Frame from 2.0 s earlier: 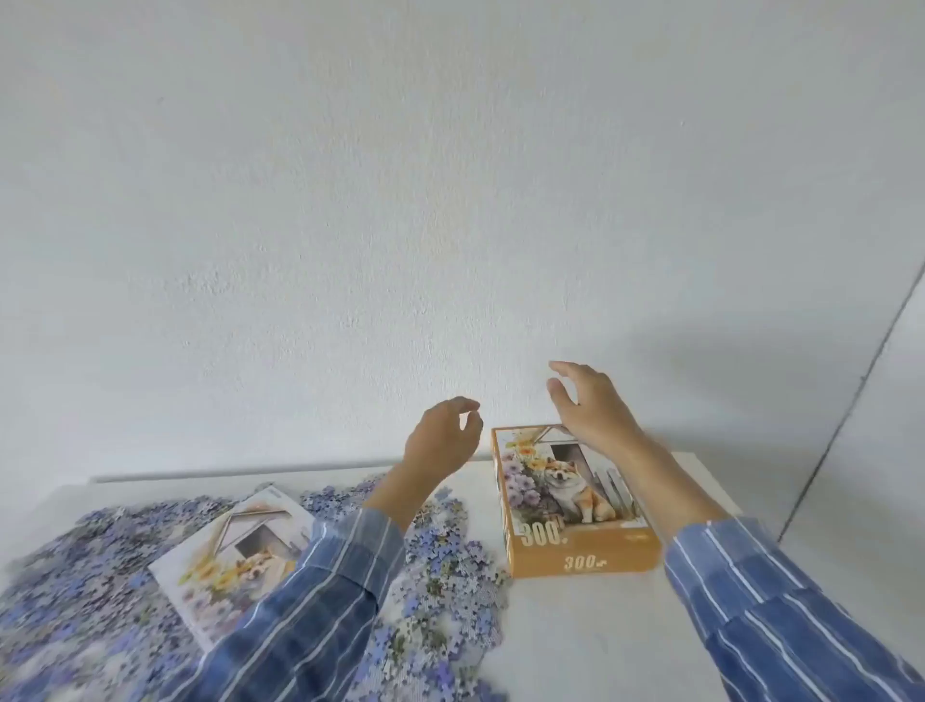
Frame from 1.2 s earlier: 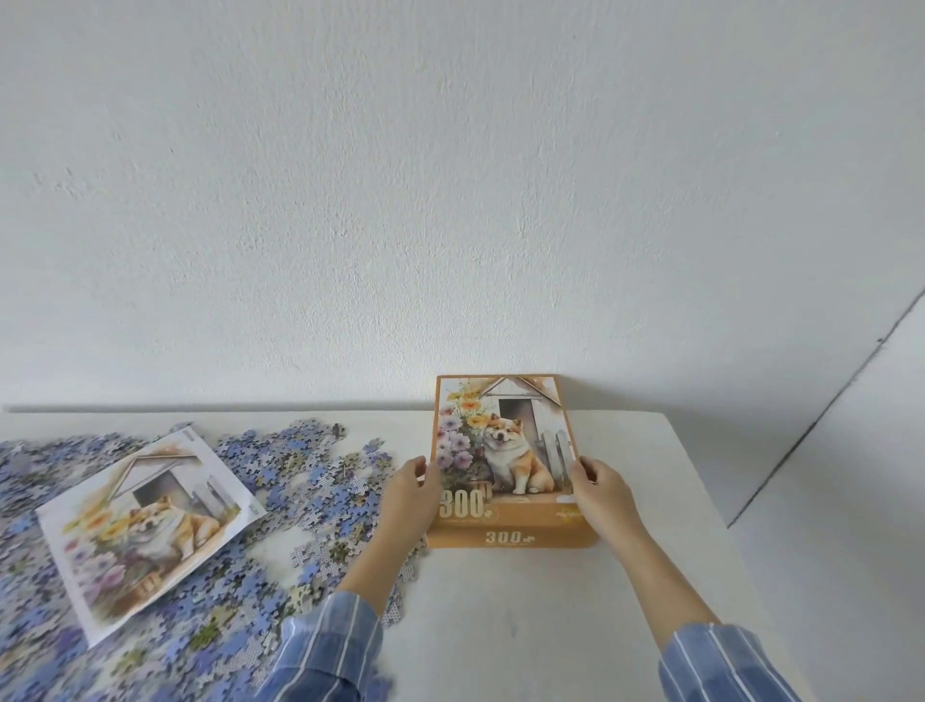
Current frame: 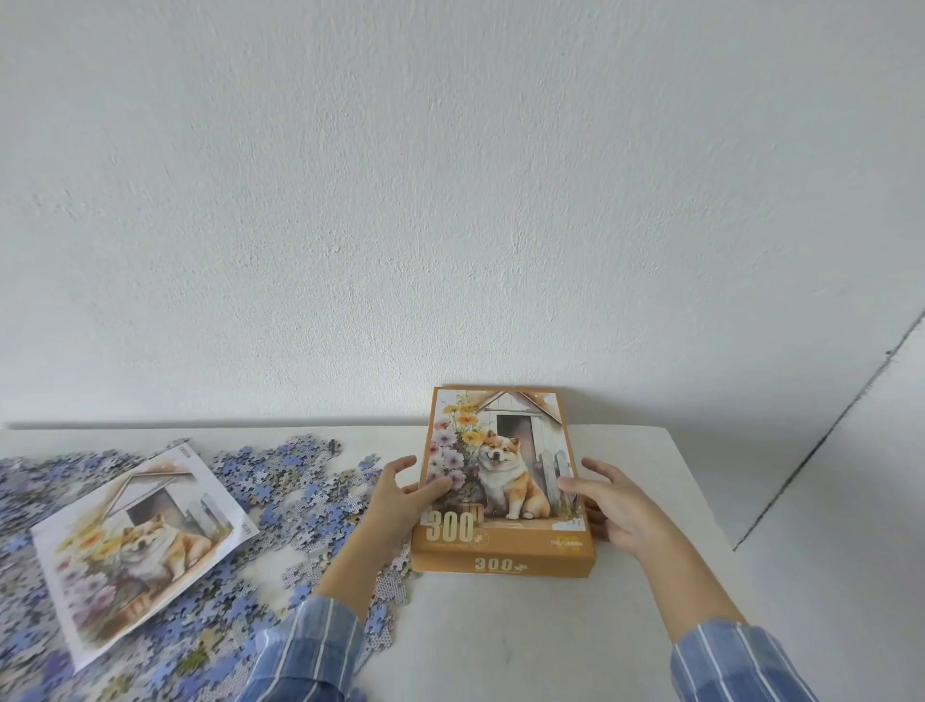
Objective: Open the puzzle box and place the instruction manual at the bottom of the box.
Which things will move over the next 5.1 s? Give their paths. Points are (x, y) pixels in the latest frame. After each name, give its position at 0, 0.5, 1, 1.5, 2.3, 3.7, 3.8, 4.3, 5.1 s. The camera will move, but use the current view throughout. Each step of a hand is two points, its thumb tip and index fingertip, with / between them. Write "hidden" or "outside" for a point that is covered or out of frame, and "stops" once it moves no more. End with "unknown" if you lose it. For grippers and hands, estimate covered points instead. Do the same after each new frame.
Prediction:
orange puzzle box lid with dog picture: (500, 475) (504, 465) (500, 464) (498, 457) (629, 452) (654, 482) (654, 486) stops
white puzzle box base: hidden hidden (497, 568) (497, 568) (493, 489) (497, 488) (496, 490) (487, 486) (492, 479)
left hand: (454, 482)/(421, 463) (453, 482)/(426, 452) (448, 479)/(426, 442) (456, 470)/(423, 427) (436, 497)/(426, 461) (423, 502)/(416, 483) (419, 502)/(415, 484) (407, 501)/(405, 484) (411, 490)/(412, 473)
right hand: (553, 491)/(572, 463) (555, 478)/(577, 436) (556, 481)/(559, 480) (553, 469)/(555, 462) (696, 455)/(678, 468) (634, 526)/(638, 512) (632, 533)/(629, 516) (590, 559)/(596, 515) (587, 569)/(589, 527)

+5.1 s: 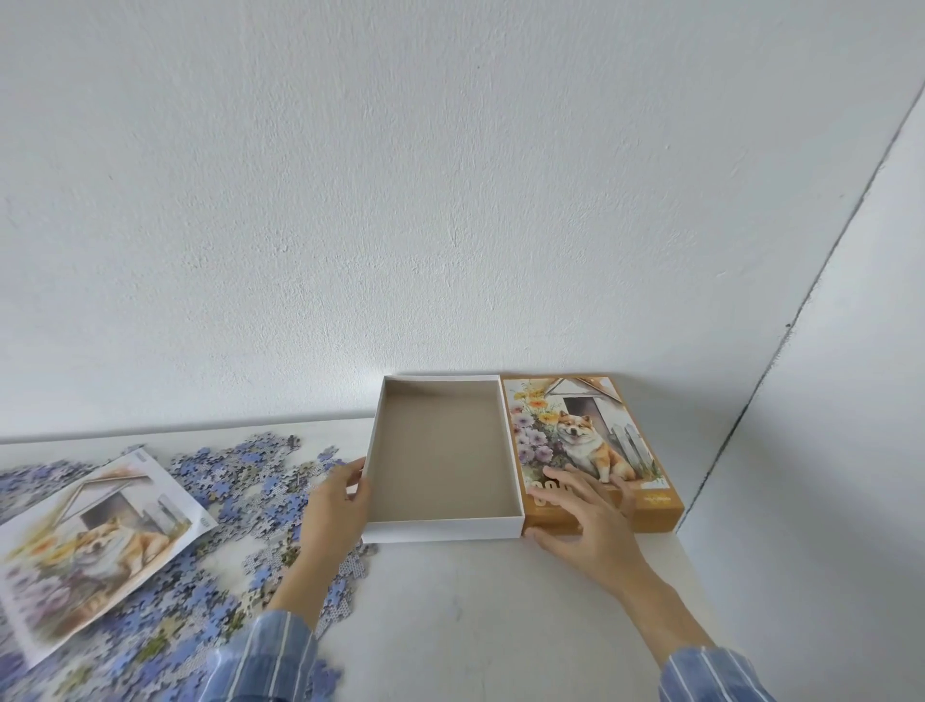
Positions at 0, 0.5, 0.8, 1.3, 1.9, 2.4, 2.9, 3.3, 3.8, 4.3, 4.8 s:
orange puzzle box lid with dog picture: (585, 449) (588, 450) (587, 448) (588, 448) (567, 449) (562, 446) (563, 445) (564, 445) (571, 439) stops
white puzzle box base: (442, 457) (444, 459) (444, 459) (444, 459) (425, 468) (420, 464) stops
instruction sheet with dog picture: (90, 551) (90, 551) (90, 551) (90, 551) (90, 551) (90, 551) (90, 551) (90, 551) (90, 551) (90, 551) (32, 490)
left hand: (366, 472)/(367, 458) (351, 517)/(362, 501) (375, 549)/(365, 540) (354, 518)/(352, 505) (343, 517)/(351, 500) (378, 535)/(341, 491) (383, 526)/(343, 483) (383, 522)/(342, 481) (360, 520)/(335, 486) (104, 540)/(53, 493) (26, 549)/(50, 549)
right hand: (527, 528)/(529, 492) (520, 518)/(514, 495) (523, 520)/(518, 511) (524, 522)/(519, 513) (518, 541)/(496, 522) (497, 536)/(492, 485) (492, 515)/(494, 487) (492, 512)/(494, 488) (474, 505)/(483, 479) (213, 507)/(196, 494) (151, 461)/(168, 480)

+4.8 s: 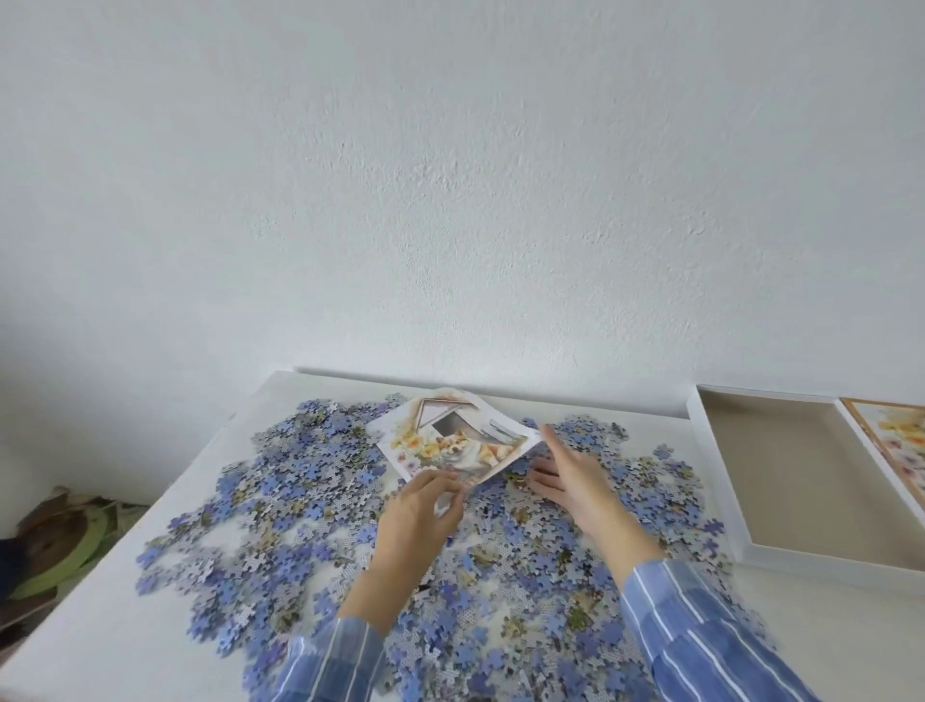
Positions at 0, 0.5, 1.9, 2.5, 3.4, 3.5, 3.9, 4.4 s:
instruction sheet with dog picture: (454, 439) (505, 470) (828, 474) (822, 480) (806, 484) stops
left hand: (464, 494)/(460, 495) (468, 509)/(466, 503) (756, 500)/(739, 447) (733, 507)/(725, 476) (741, 523)/(736, 447) (729, 522)/(741, 447) (749, 539)/(751, 456) (737, 529)/(741, 461)
right hand: (538, 431)/(532, 449) (578, 466)/(574, 449) (890, 519)/(855, 479) (891, 545)/(864, 517) (862, 544)/(818, 451) (868, 537)/(820, 458) (868, 547)/(825, 474) (873, 538)/(839, 484)

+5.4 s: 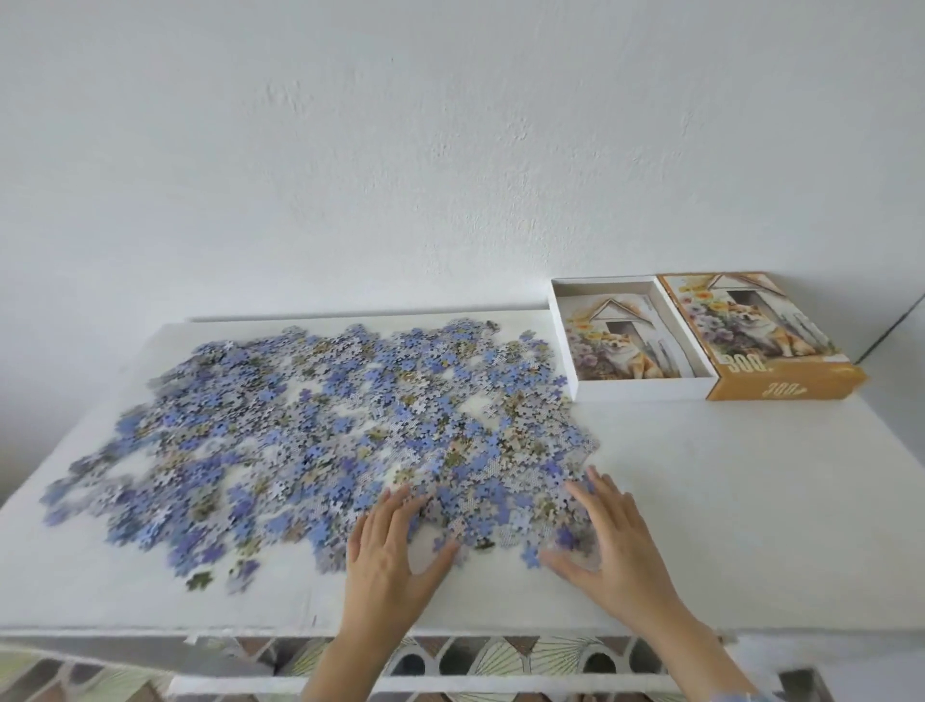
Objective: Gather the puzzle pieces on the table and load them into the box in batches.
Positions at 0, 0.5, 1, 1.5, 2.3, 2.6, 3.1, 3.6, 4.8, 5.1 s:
pile of blue puzzle pieces: (347, 439) (347, 439) (347, 439) (335, 432) (340, 438) (345, 442) (352, 426) (358, 420) (419, 423) (417, 426)
left hand: (457, 545)/(425, 501) (466, 562)/(364, 491) (473, 488)/(390, 428) (482, 511)/(393, 451) (432, 484)/(381, 437) (438, 468)/(392, 423) (302, 504)/(248, 475) (343, 488)/(290, 460) (173, 469)/(149, 447) (194, 447)/(202, 420)
right hand: (541, 550)/(561, 478) (495, 554)/(548, 463) (488, 452)/(499, 409) (508, 454)/(532, 414) (519, 391)/(535, 373) (491, 398)/(512, 380) (447, 513)/(466, 439) (392, 515)/(417, 440) (245, 497)/(239, 466) (248, 497)/(255, 485)

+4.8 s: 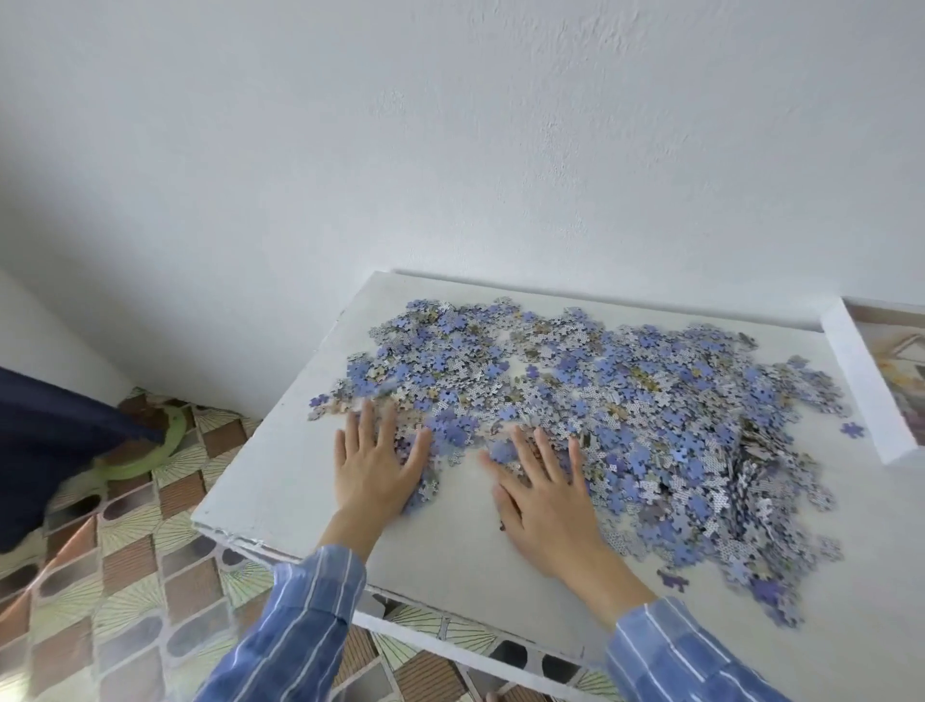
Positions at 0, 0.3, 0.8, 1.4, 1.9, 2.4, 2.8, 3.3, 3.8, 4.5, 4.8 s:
pile of blue puzzle pieces: (593, 420) (591, 419) (593, 419) (594, 408) (550, 397) (541, 402) (558, 402) (568, 418) (577, 415) (623, 443) (622, 433)
left hand: (425, 431)/(390, 399) (460, 418)/(450, 385) (361, 392)/(340, 371) (410, 362)/(401, 343) (412, 327)/(403, 312) (435, 324)/(425, 307) (466, 337)/(461, 318) (488, 318)/(479, 305) (459, 339)/(459, 326) (593, 341)/(588, 323) (671, 330)/(662, 321)
right hand: (496, 481)/(485, 444) (508, 484)/(502, 469) (424, 474)/(418, 443) (486, 375)/(474, 364) (436, 310)/(430, 296) (441, 319)/(430, 308) (492, 316)/(475, 315) (497, 317)/(489, 311) (561, 317)/(553, 311) (701, 341)/(682, 331) (765, 347)/(742, 338)

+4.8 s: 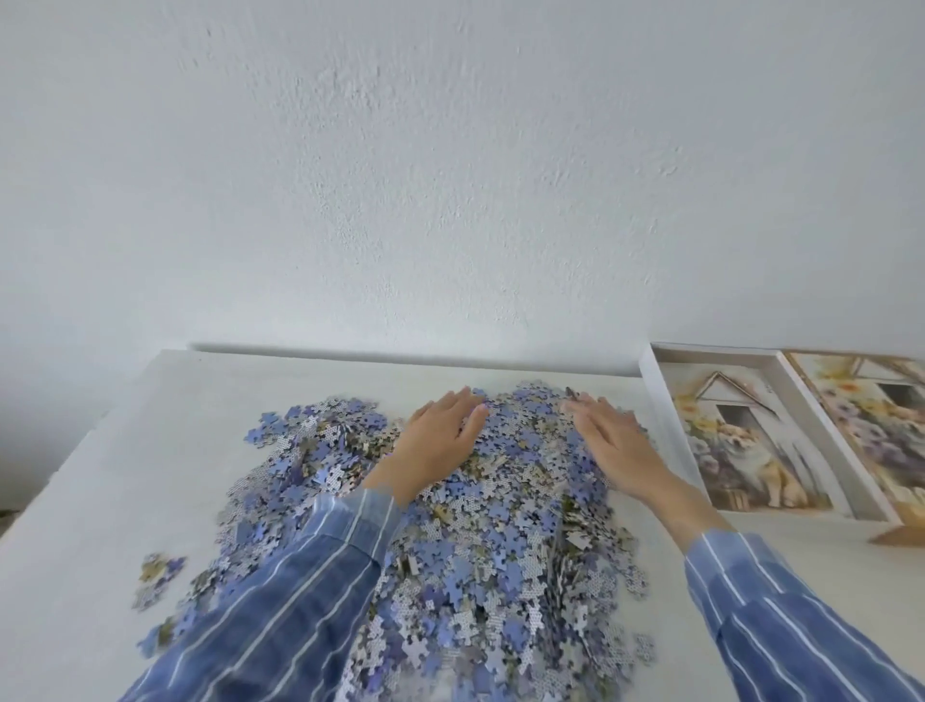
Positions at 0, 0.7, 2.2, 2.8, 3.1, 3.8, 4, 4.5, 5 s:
pile of blue puzzle pieces: (441, 538) (433, 537) (414, 573) (399, 582) (413, 578) (407, 585) (410, 571) (412, 572) (418, 551)
left hand: (485, 409)/(484, 391) (535, 404)/(531, 405) (356, 573)/(360, 524) (244, 618)/(217, 546) (357, 611)/(340, 538) outside/(357, 640) outside/(390, 586) outside/(372, 602) (427, 684)/(406, 560)
right hand: (578, 415)/(564, 400) (580, 438)/(562, 419) (620, 592)/(615, 537) (517, 646)/(534, 567) (460, 646)/(488, 566) outside/(428, 647) outside/(458, 595) outside/(474, 612) (434, 677)/(456, 574)

